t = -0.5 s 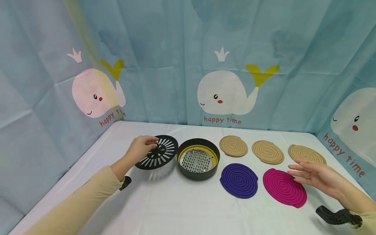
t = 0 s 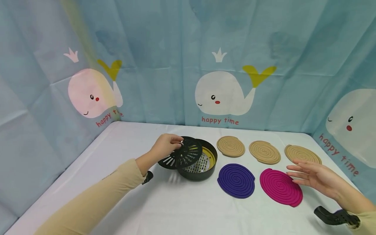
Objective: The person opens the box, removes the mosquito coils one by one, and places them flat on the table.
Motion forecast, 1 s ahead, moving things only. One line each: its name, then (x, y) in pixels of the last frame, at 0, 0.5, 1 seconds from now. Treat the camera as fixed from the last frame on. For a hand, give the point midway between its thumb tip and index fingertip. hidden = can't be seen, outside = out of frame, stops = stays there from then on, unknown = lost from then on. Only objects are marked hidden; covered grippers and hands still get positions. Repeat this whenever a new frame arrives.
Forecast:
black slotted round lid: (180, 153) (196, 154) (196, 154)
left hand: (178, 143) (193, 146) (194, 146)

